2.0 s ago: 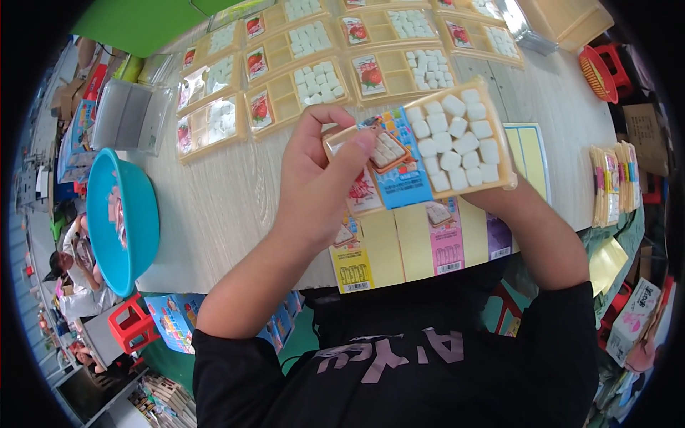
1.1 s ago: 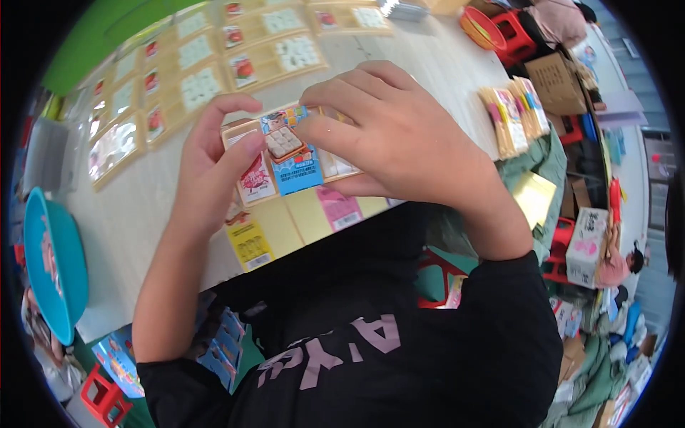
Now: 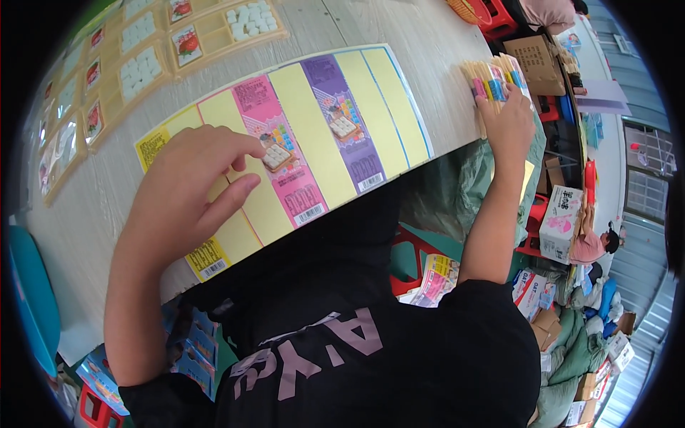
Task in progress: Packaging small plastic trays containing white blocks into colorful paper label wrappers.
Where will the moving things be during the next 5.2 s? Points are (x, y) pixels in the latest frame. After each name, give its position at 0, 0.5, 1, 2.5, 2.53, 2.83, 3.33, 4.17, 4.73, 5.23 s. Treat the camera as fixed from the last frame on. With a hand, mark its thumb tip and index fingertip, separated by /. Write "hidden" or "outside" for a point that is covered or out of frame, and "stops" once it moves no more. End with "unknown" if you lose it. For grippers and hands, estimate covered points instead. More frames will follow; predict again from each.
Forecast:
plastic tray of white blocks: (223, 32) (223, 32) (258, 16) (398, 79) (395, 81) (385, 80) stops
purple label strip: (342, 121) (342, 121) (342, 121) (342, 121) (342, 121) (342, 121) (342, 121) (303, 138) (356, 108) (429, 42)
left hand: (248, 180)/(251, 155) (251, 184)/(250, 165) (256, 143)/(246, 137) (255, 131)/(254, 98) (261, 140)/(262, 102) (265, 160)/(270, 106) (267, 166)/(274, 112) (267, 167)/(272, 114) (272, 164)/(273, 113) (252, 172)/(257, 120)
right hand: (479, 96)/(510, 85) (482, 94)/(509, 81) (317, 37)/(303, 3) (420, 114)/(419, 78) (415, 120)/(414, 84) (345, 221)/(340, 200) (340, 223)/(328, 208) (338, 217)/(331, 207) (437, 106)/(434, 97) (516, 89)/(508, 69)

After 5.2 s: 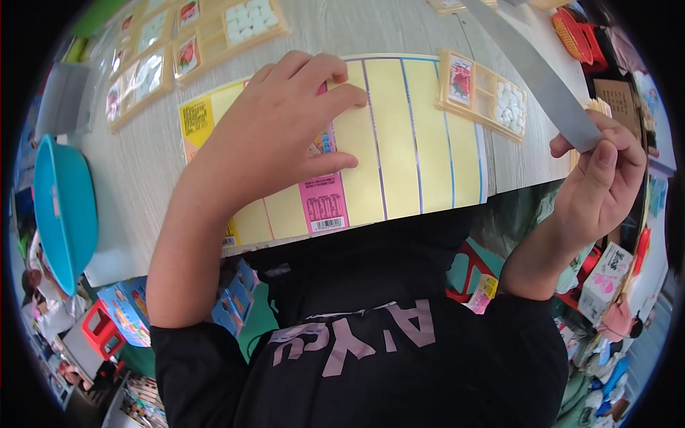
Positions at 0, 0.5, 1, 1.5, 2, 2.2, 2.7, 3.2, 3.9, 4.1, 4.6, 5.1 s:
plastic tray of white blocks: (484, 95) (484, 95) (484, 95) (484, 95) (484, 95) (484, 95) (484, 95) (484, 95) (488, 105) (485, 111) (498, 104) (344, 59)
purple label strip: (535, 73) (511, 100) (491, 100) (486, 91) (477, 90) (478, 90) (476, 88) (472, 91) (429, 81) (431, 85) (476, 87) (322, 58)
left hand: (337, 153)/(353, 105) (339, 144)/(335, 97) outside/(441, 9) (472, 22)/(464, 27) (466, 41)/(452, 31) (466, 43)/(454, 36) (460, 45)/(449, 41) (457, 47)/(449, 41) (454, 40)/(446, 31) (456, 40)/(442, 31) outside (306, 50)/(284, 16)
right hand: (606, 150)/(603, 126) (582, 197)/(581, 173) (510, 216)/(532, 187) (474, 184)/(493, 166) (467, 178)/(467, 159) (466, 178)/(468, 161) (467, 182)/(465, 162) (465, 174)/(463, 155) (475, 134)/(493, 105) (476, 141)/(496, 118) (481, 139)/(503, 113) (381, 126)/(401, 76)

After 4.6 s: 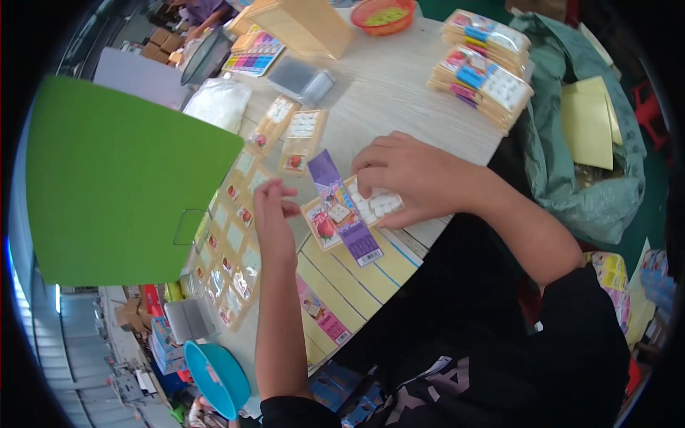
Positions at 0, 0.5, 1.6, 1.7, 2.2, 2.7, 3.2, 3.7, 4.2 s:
plastic tray of white blocks: (351, 210) (278, 274) (301, 296) (302, 293) (301, 297) (288, 285) (257, 270) (277, 271) (282, 273)
purple label strip: (344, 208) (278, 271) (304, 300) (302, 298) (298, 301) (288, 292) (265, 278) (277, 280) (277, 286)
left hand: (274, 191)/(283, 184) (270, 272)/(257, 255) (296, 293)/(277, 283) (296, 291)/(276, 282) (291, 297)/(268, 292) (274, 290)/(257, 292) (239, 281)/(237, 282) (247, 279)/(250, 281) (254, 277)/(257, 279)
right hand: (384, 224)/(374, 196) (315, 283)/(295, 263) (302, 278)/(278, 266) (304, 287)/(276, 268) (289, 300)/(275, 280) (310, 293)/(286, 271) (311, 297)/(297, 282) (307, 284)/(284, 274) (303, 284)/(280, 275)

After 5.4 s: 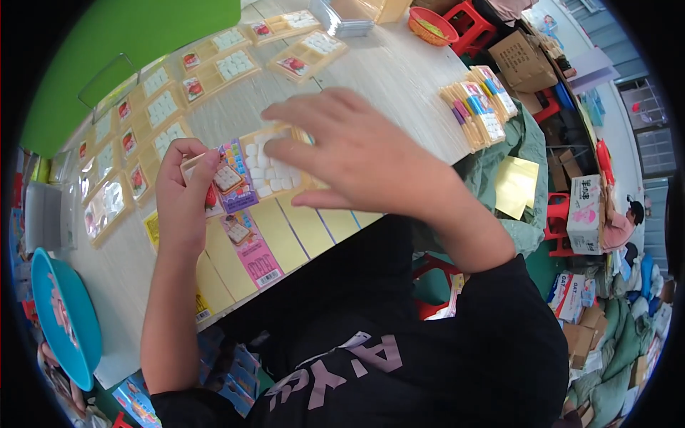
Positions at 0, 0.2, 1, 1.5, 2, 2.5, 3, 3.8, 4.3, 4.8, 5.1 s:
plastic tray of white blocks: (248, 171) (259, 178) (495, 101) (488, 101) (480, 100) stops
purple label strip: (232, 177) (248, 180) (485, 97) (485, 102) (476, 99) stops
plastic tray of white blocks: (158, 158) (158, 158) (158, 158) (158, 158) (158, 158) (160, 152) (170, 141) (161, 161) (162, 162) (205, 134) (324, 169)
left hand: (208, 152)/(202, 154) (202, 153)/(212, 140) (236, 179)/(244, 178) (227, 166)/(223, 157) (240, 192)/(229, 173) (199, 159)/(184, 135) (282, 101)/(281, 71) (162, 189)/(158, 164) (167, 186)/(159, 159) (208, 170)/(201, 136) (330, 195)/(335, 160)
right hand: (302, 182)/(276, 141) (315, 200)/(297, 156) (487, 119)/(506, 115) (444, 126)/(455, 98) (304, 278)/(284, 267) (319, 275)/(307, 262) (299, 282)/(299, 266) (294, 280)/(292, 268) (293, 281)/(291, 267) (300, 280)/(299, 266) (308, 279)/(306, 266)

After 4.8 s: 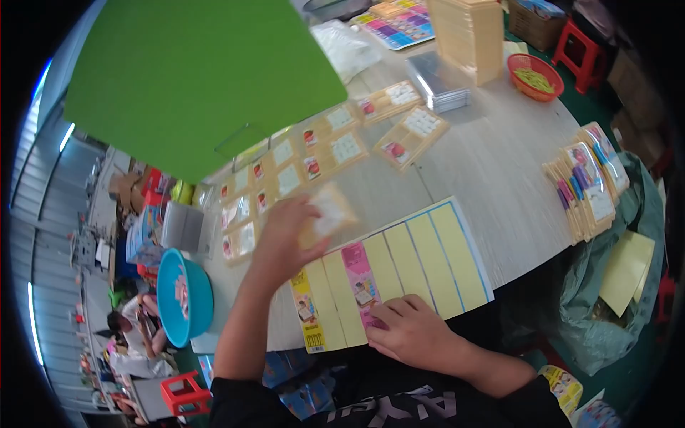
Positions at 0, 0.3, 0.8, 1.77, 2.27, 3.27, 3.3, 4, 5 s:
plastic tray of white blocks: (317, 219) (417, 259) (415, 259) (401, 253) stops
pink label strip: (365, 289) (365, 289) (365, 289) (365, 289) (365, 289) (365, 289) (365, 289) (362, 288) (390, 247)
left hand: (323, 242)/(317, 216) (421, 281)/(429, 252) (428, 274)/(428, 238) (359, 294)/(365, 273) (344, 280)/(343, 263) (341, 314)/(337, 285) stops
right hand: (376, 343)/(379, 333) (383, 344)/(384, 335) (389, 343)/(387, 330) (383, 345)/(380, 333) (385, 344)/(379, 333) (386, 337)/(372, 330) (386, 338)/(372, 331) (393, 318)/(393, 315) (435, 258)/(449, 247)

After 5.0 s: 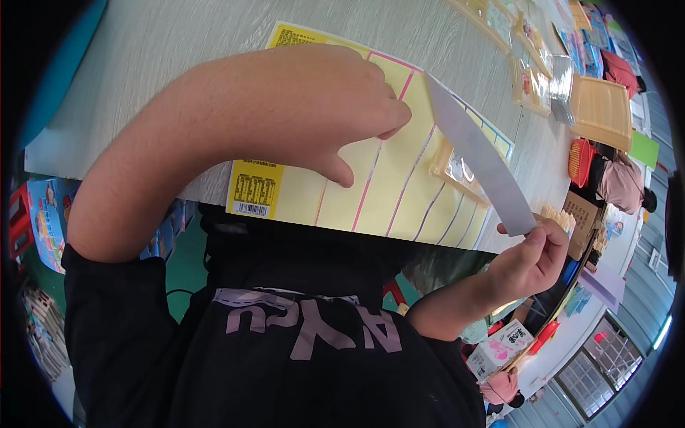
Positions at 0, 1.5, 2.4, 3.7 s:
pink label strip: (478, 153) (468, 181) (461, 145) (461, 151)
left hand: (331, 164)/(366, 127) (496, 94)/(473, 105) (488, 100)/(462, 88) (478, 112)/(464, 97)
right hand: (538, 229)/(536, 222) (472, 269)/(509, 272) (431, 222)/(446, 218) (430, 220)/(440, 219)

